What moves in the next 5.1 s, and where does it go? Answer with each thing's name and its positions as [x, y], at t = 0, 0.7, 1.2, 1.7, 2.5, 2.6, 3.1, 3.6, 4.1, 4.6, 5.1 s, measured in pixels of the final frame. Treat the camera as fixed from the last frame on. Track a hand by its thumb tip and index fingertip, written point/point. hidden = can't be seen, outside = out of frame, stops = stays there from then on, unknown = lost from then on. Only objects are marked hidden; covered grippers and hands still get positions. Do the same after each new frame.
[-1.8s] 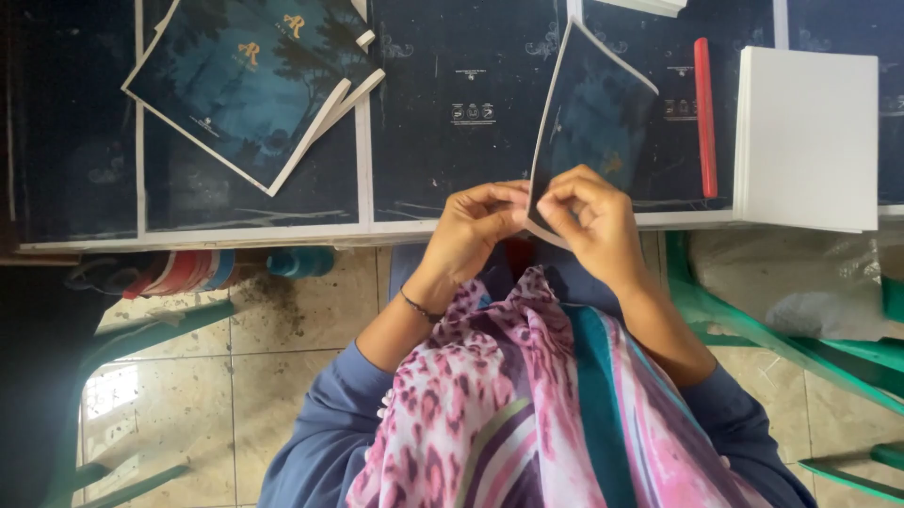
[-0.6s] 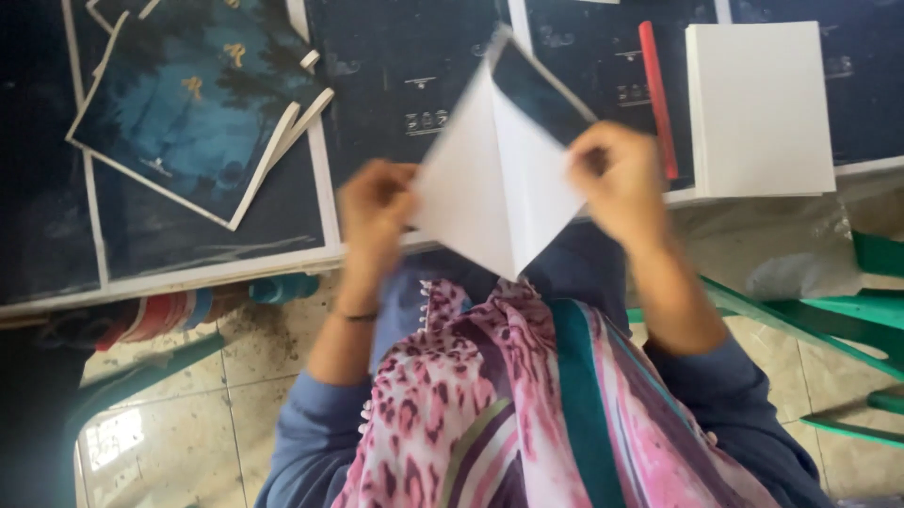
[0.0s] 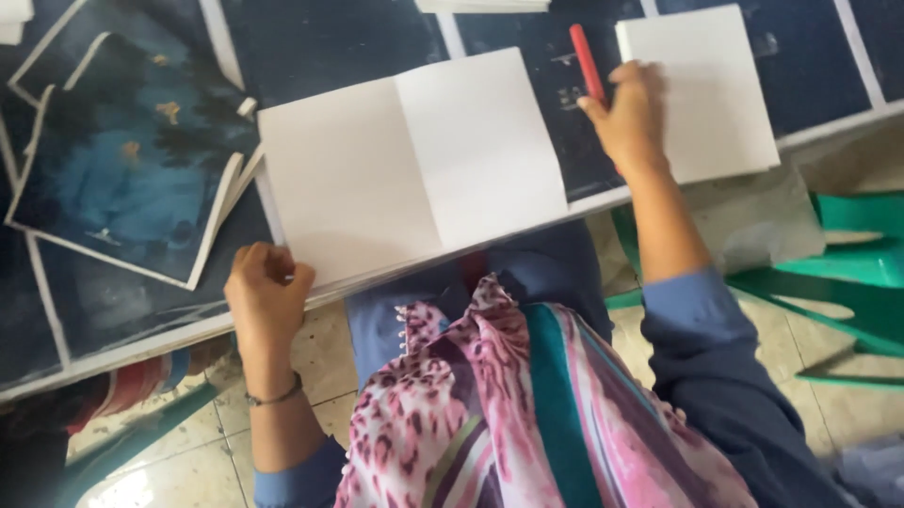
red folding stick: [592, 78] [808, 70] [630, 128] [586, 141] [556, 133] [552, 133] [553, 128] [534, 137] [530, 165] [397, 164] [487, 87]
blue folded invitation card: [412, 167] [412, 180] [417, 177] [421, 177] [412, 179] [411, 182] [419, 174] [415, 156] [439, 147] [449, 160] [447, 152]
white insert sheet: [702, 93] [720, 100] [512, 158] [478, 166] [478, 157] [476, 159] [480, 161] [455, 156] hidden hidden hidden
left hand: [294, 273]/[288, 274] [270, 266]/[271, 249] [441, 224]/[434, 205] [436, 241]/[426, 220] [431, 241]/[425, 215] [431, 239]/[427, 216] [462, 303]/[469, 293] [380, 209]/[386, 216] [483, 214]/[458, 153] [499, 279]/[512, 252] [441, 246]/[445, 211]
right hand: [582, 100]/[612, 80] [733, 93]/[811, 86] [578, 152]/[599, 118] [546, 167]/[561, 146] [534, 169]/[556, 164] [533, 169]/[553, 164] [541, 173]/[555, 137] [513, 163]/[534, 162] [522, 216]/[527, 169] [422, 138]/[391, 127] [525, 97]/[448, 76]

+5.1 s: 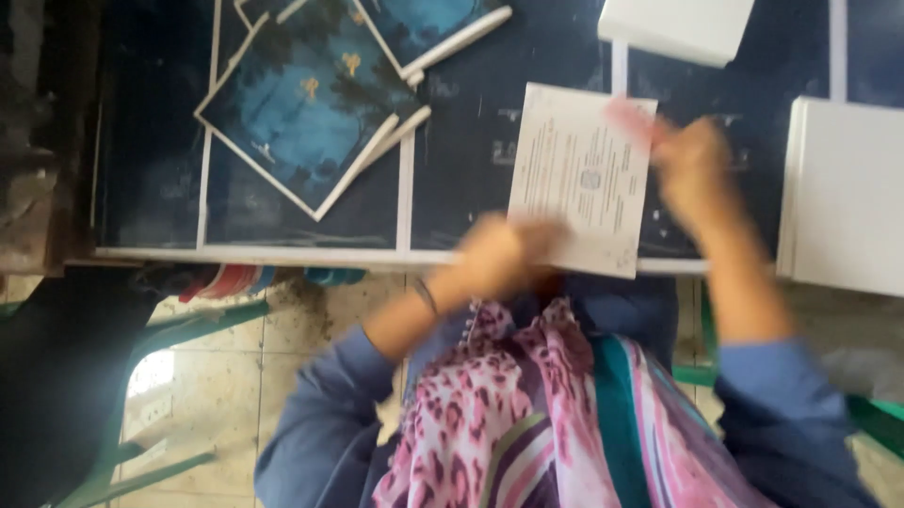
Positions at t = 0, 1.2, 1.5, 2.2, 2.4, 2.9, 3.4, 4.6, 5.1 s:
red folding stick: [653, 134] [519, 229] [510, 241] [741, 227] outside outside [831, 252] [730, 220] [716, 217]
blue folded invitation card: [582, 181] [561, 72] [561, 72] [561, 72] [561, 72] [561, 72] hidden hidden hidden
blue folded invitation card: [424, 25] [535, 145] [522, 146] [567, 167] [563, 164] [568, 160] [546, 183] [545, 189] [541, 190]
white insert sheet: [850, 195] [850, 195] [850, 195] [850, 195] [850, 195] outside [718, 206] [632, 200] [643, 195]
left hand: [548, 267]/[566, 235] [505, 244]/[502, 229] [497, 246]/[474, 222] [441, 242]/[442, 199] [437, 232]/[440, 199] [467, 205]/[466, 179] [569, 249]/[568, 222] [537, 253]/[539, 235] [539, 256]/[541, 235]
right hand: [683, 153]/[618, 113] [522, 246]/[525, 214] [509, 241]/[503, 221] [702, 256]/[731, 245] [858, 211]/outside [903, 210]/outside [777, 233]/[827, 210] [675, 229]/[697, 210] [669, 232]/[695, 207]

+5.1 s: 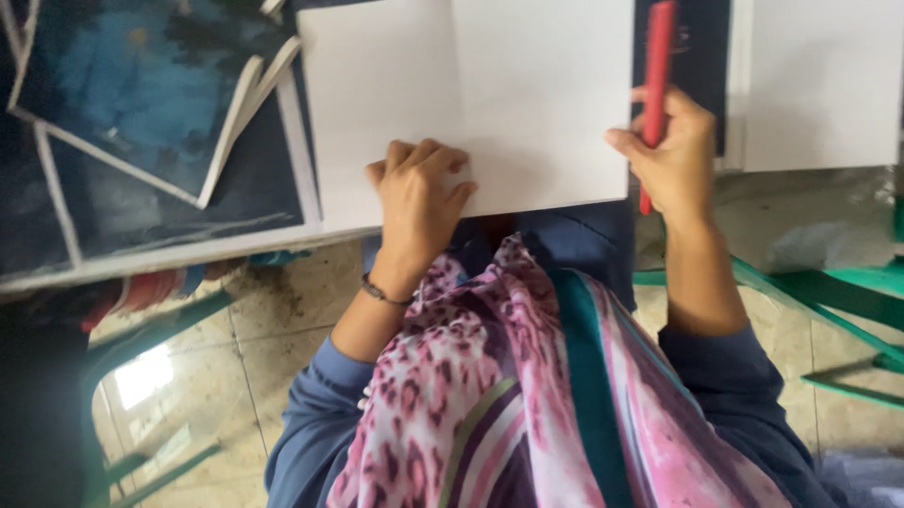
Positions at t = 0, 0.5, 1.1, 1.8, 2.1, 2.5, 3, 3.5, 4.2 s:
red folding stick: [654, 106] [638, 96] [614, 78] [622, 61] [429, 135] [456, 121] [598, 7] [608, 32] [545, 37]
blue folded invitation card: [463, 110] [455, 105] [439, 95] [493, 80] [509, 82] [502, 79] [504, 64] stops
blue folded invitation card: [130, 92] [130, 92] [130, 92] [130, 92] [130, 92] [130, 92] [119, 75] [118, 63] [63, 86]
white insert sheet: [545, 99] [547, 93] [534, 81] hidden hidden hidden hidden hidden hidden
left hand: [470, 188]/[465, 164] [470, 190]/[476, 169] [362, 177]/[382, 149] [549, 213]/[556, 168] [532, 238]/[553, 215] [467, 221]/[473, 205] [207, 163]/[186, 158] [199, 150]/[182, 144] [122, 189]/[105, 172]
right hand: [606, 133]/[630, 98] [596, 135]/[619, 109] [574, 125]/[608, 105] [619, 99]/[608, 63] [475, 72]/[454, 53] [486, 120]/[466, 115] [613, 25]/outside [616, 48]/[612, 20] [529, 86]/[542, 48]

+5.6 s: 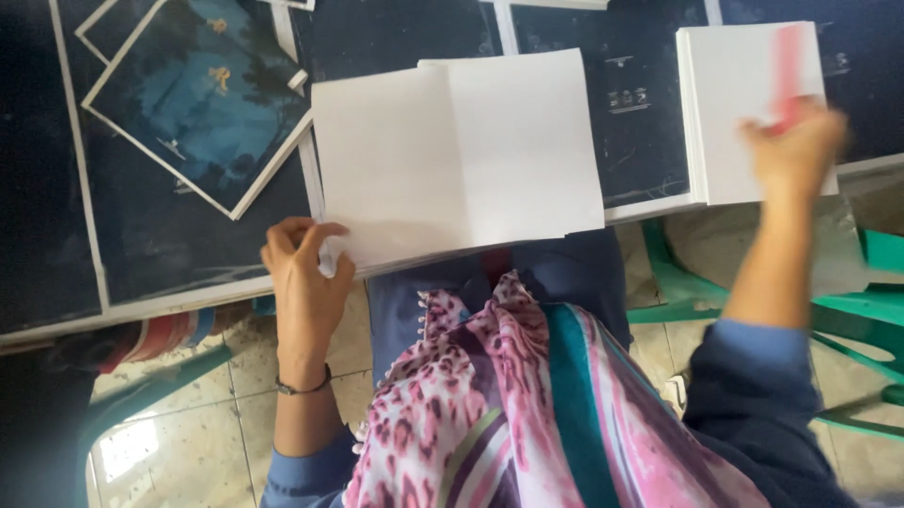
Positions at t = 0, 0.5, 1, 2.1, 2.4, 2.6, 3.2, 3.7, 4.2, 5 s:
red folding stick: [785, 92] [785, 156] [785, 230] [647, 166] [621, 153] [610, 155] [638, 166] [604, 162] [601, 134] [489, 167]
blue folded invitation card: [459, 162] [468, 161] [458, 182] [467, 191] [462, 184] [460, 185] [485, 188] [496, 158] [496, 169] [488, 66]
white insert sheet: [760, 113] [776, 115] [689, 159] [541, 186] [533, 182] [531, 182] [553, 188] hidden hidden hidden
left hand: [340, 257]/[342, 235] [344, 222]/[333, 206] [454, 228]/[452, 202] [470, 249]/[467, 225] [468, 244]/[472, 222] [464, 243]/[471, 220] [438, 339]/[438, 294] [523, 225]/[511, 180] [539, 295]/[557, 251] [376, 254]/[378, 230]
right hand: [732, 126]/[773, 125] [796, 122]/[809, 126] [763, 163]/[762, 167] [599, 183]/[622, 163] [586, 182]/[610, 176] [581, 184]/[609, 180] [610, 202]/[629, 177] [584, 164]/[578, 182] [611, 155]/[606, 124] [524, 160]/[461, 153]

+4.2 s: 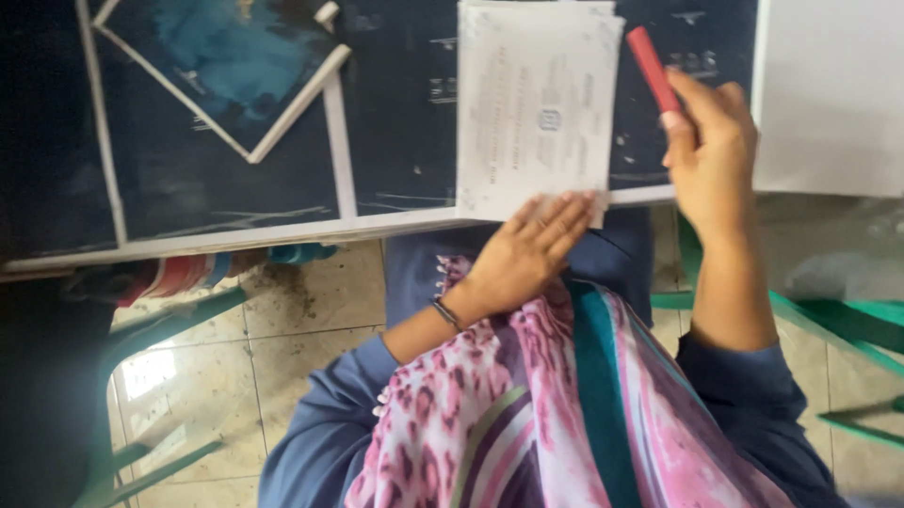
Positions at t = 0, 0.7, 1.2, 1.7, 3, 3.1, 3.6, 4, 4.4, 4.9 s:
red folding stick: [661, 87] [532, 116] [684, 37] [519, 135] outside outside outside outside outside outside
blue folded invitation card: [537, 120] outside outside outside outside outside outside outside hidden hidden
blue folded invitation card: [223, 59] [223, 59] [207, 66] [306, 122] [504, 109] [503, 104] [501, 104] [503, 111] [487, 111] [499, 102]
left hand: [566, 259]/[592, 214] [404, 201]/[408, 175] [200, 137]/[200, 125] [421, 167]/[430, 136] [347, 168]/[356, 154] [353, 167]/[360, 153] [359, 167]/[365, 155] [355, 173]/[362, 161] [382, 173]/[385, 152] [440, 163]/[442, 145]
right hand: [668, 113]/[668, 77] [571, 111]/[503, 98] [676, 46]/[673, 30] [486, 164]/[490, 102] [871, 112]/outside [868, 104]/outside [862, 106]/outside [884, 105]/outside [879, 93]/[884, 85] [874, 109]/outside

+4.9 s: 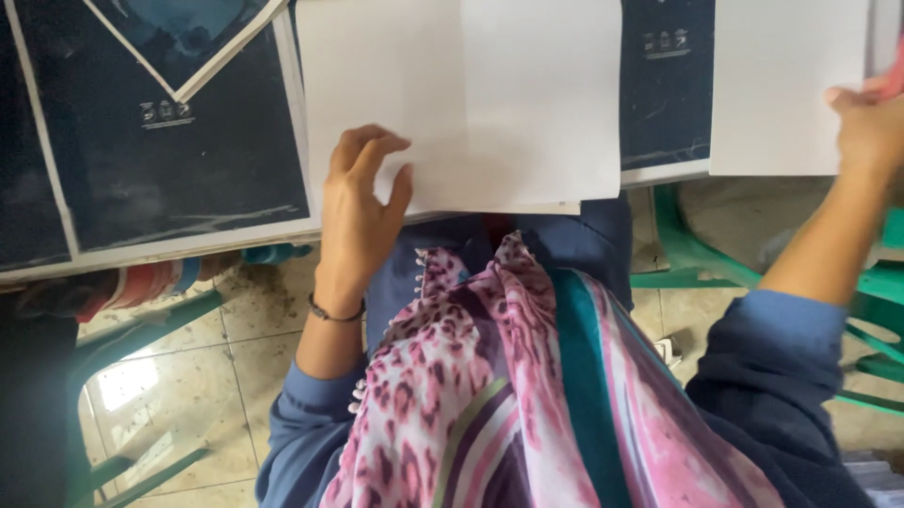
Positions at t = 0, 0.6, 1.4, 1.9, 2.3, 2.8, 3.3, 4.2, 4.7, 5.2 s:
red folding stick: [890, 82] [894, 71] [823, 112] [762, 147] [683, 110] [668, 104] [630, 99] [612, 93] [591, 145] [596, 49]
blue folded invitation card: [459, 102] [468, 95] [470, 97] [423, 122] [429, 124] [465, 124] [459, 119] [519, 95] [518, 102] [502, 89]
white insert sheet: [785, 87] [793, 78] [708, 95] [634, 111] [556, 122] [553, 119] [540, 116] [549, 181] hidden hidden
left hand: [405, 163]/[406, 144] [395, 167]/[395, 151] [395, 169]/[397, 147] [498, 177]/[493, 138] [470, 188]/[463, 154] [472, 188]/[467, 162] [465, 186]/[468, 160] [455, 121]/[446, 100] [551, 186]/[535, 99] [547, 233]/[553, 201]

